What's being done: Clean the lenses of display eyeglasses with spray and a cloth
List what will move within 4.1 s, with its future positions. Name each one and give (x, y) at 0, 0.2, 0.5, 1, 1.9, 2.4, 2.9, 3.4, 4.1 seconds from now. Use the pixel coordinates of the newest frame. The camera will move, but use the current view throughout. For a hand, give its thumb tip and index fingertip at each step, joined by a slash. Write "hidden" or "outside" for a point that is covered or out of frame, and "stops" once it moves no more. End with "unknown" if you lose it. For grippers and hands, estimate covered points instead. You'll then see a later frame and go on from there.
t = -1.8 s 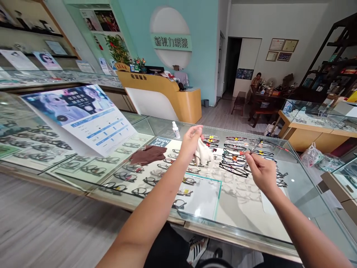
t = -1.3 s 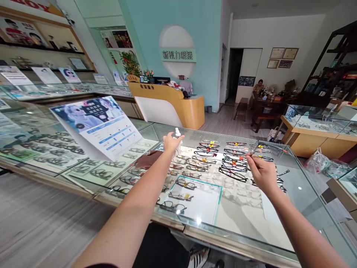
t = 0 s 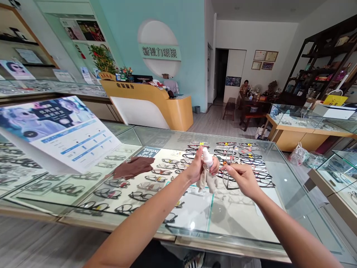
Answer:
small white spray bottle: (208, 159) (213, 161) (214, 165) (217, 171) (165, 140) (174, 144) stops
cream cleaning cloth: (207, 179) (205, 177) (206, 180) (206, 185) (167, 158) (167, 162) (165, 157) (178, 138) (232, 146)
thin-framed eyeglasses: (228, 174) (227, 176) (226, 177) (230, 165) (247, 152) (247, 152) (244, 153) (247, 150) (252, 117)
left hand: (200, 142)/(209, 170) (215, 152)/(213, 171) (219, 155)/(215, 173) (224, 164)/(213, 178) (170, 140)/(169, 141) (179, 147)/(175, 145) (165, 135)/(160, 135) (174, 122)/(166, 122) (244, 115)/(227, 114)
right hand: (226, 166)/(223, 179) (224, 168)/(219, 177) (222, 173)/(216, 182) (233, 159)/(224, 168) (236, 154)/(231, 158) (236, 153)/(230, 158) (233, 155)/(229, 162) (235, 153)/(228, 160) (256, 111)/(237, 122)

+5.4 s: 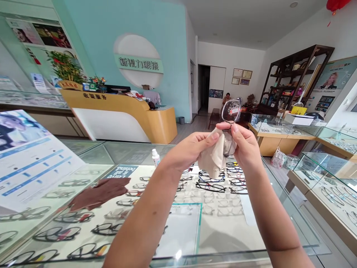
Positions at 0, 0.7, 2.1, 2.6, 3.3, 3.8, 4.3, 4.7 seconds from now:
cream cleaning cloth: (213, 156) (215, 152) (226, 156) (226, 154) (229, 150) (227, 153) (221, 152) (213, 138)
thin-framed eyeglasses: (230, 126) (229, 123) (232, 121) (237, 125) (240, 124) (241, 123) (234, 123) (231, 123)
left hand: (223, 135)/(218, 151) (224, 131)/(221, 146) (235, 134)/(232, 131) (243, 136)/(231, 139) (243, 141)/(236, 132) (236, 137)/(237, 141) (231, 130)/(229, 137) (207, 114)/(215, 127)
right hand: (232, 123)/(214, 127) (230, 123)/(215, 127) (235, 120)/(217, 127) (240, 129)/(218, 133) (242, 126)/(223, 132) (241, 125)/(227, 131) (234, 125)/(215, 128) (236, 117)/(223, 130)

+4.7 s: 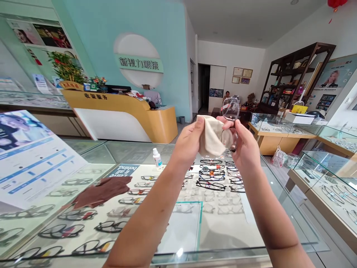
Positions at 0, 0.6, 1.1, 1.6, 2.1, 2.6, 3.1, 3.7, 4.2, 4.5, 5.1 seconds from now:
cream cleaning cloth: (213, 137) (207, 132) (204, 142) (207, 141) (206, 146) (205, 145) (206, 145) (210, 142) (205, 134) (209, 130) (187, 130)
thin-framed eyeglasses: (230, 121) (217, 134) (217, 140) (219, 150) (215, 137) (218, 155) (214, 135) (224, 139) (215, 153) (223, 146) (228, 133)
left hand: (206, 113)/(215, 126) (204, 114)/(211, 130) (221, 139)/(211, 132) (206, 116)/(201, 133) (216, 140)/(209, 129) (206, 117)/(200, 135) (215, 135)/(207, 129) (213, 127)/(212, 131) (201, 112)/(202, 132) (196, 108)/(203, 123) (188, 107)/(185, 117)
right hand: (236, 116)/(223, 129) (216, 131)/(210, 147) (215, 137)/(212, 157) (209, 143)/(211, 152) (214, 141)/(212, 147) (208, 147)/(209, 159) (212, 140)/(211, 152) (220, 136)/(218, 146) (209, 139)/(204, 155) (218, 133)/(214, 150) (231, 127)/(223, 142)

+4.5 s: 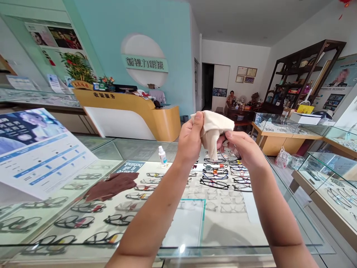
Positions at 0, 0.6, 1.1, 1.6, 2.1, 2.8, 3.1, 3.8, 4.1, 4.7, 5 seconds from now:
cream cleaning cloth: (214, 129) (193, 129) (196, 128) (202, 134) (182, 127) (187, 124) (186, 125) (188, 125) stops
thin-framed eyeglasses: (228, 144) (233, 132) (232, 133) (235, 140) (222, 121) (223, 115) stops
left hand: (202, 107)/(208, 122) (194, 106)/(190, 116) (222, 137)/(210, 108) (231, 150)/(220, 120) (217, 128)/(189, 106) (222, 129)/(193, 102) (218, 123)/(194, 100) (216, 122)/(197, 99) stops
right hand: (223, 132)/(219, 149) (236, 126)/(228, 141) (234, 132)/(229, 149) (244, 125)/(233, 148) (275, 109)/(264, 132) (234, 129)/(248, 118) (237, 127)/(248, 115) (238, 125)/(246, 102) stops

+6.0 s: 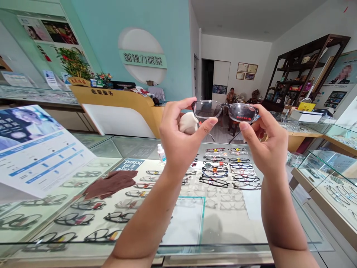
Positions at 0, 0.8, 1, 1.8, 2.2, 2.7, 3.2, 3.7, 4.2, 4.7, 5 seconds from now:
left hand: (217, 120)/(197, 100) (217, 119)/(192, 94) (216, 119)/(193, 94) (216, 121)/(196, 96) (217, 123)/(195, 98) (218, 122)/(196, 98) (218, 121)/(195, 98) (222, 122)/(194, 97) (215, 120)/(191, 97) (215, 118)/(201, 100) (215, 121)/(203, 97)
right hand: (239, 123)/(242, 109) (240, 122)/(245, 106) (240, 122)/(246, 103) (241, 123)/(248, 100) (243, 123)/(249, 102) (242, 123)/(249, 103) (242, 122)/(248, 104) (237, 123)/(236, 109) (237, 121)/(240, 109) (238, 122)/(249, 100) (230, 128)/(241, 102)

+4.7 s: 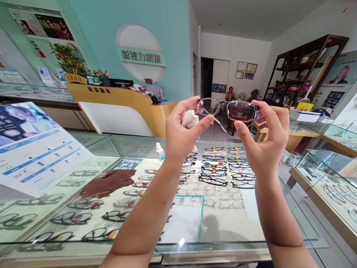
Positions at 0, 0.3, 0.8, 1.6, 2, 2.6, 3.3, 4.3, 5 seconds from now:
cream cleaning cloth: (190, 121) (194, 121) (191, 121) (190, 124) (192, 128) (193, 126) (196, 126) (211, 147) (195, 137)
thin-framed eyeglasses: (224, 109) (221, 112) (219, 110) (219, 108) (222, 111) (224, 113) (227, 115) (228, 122) (234, 122)
left hand: (214, 117)/(200, 98) (214, 120)/(202, 96) (216, 121)/(190, 93) (217, 121)/(185, 96) (220, 125)/(186, 96) (222, 126)/(192, 94) (226, 125)/(197, 94) (224, 112)/(231, 123) (204, 100)/(209, 115)
right hand: (236, 122)/(248, 99) (228, 127)/(240, 101) (231, 125)/(244, 97) (238, 121)/(246, 97) (251, 113)/(246, 103) (256, 112)/(249, 110) (258, 111)/(249, 111) (222, 134)/(223, 117) (234, 132)/(239, 130)

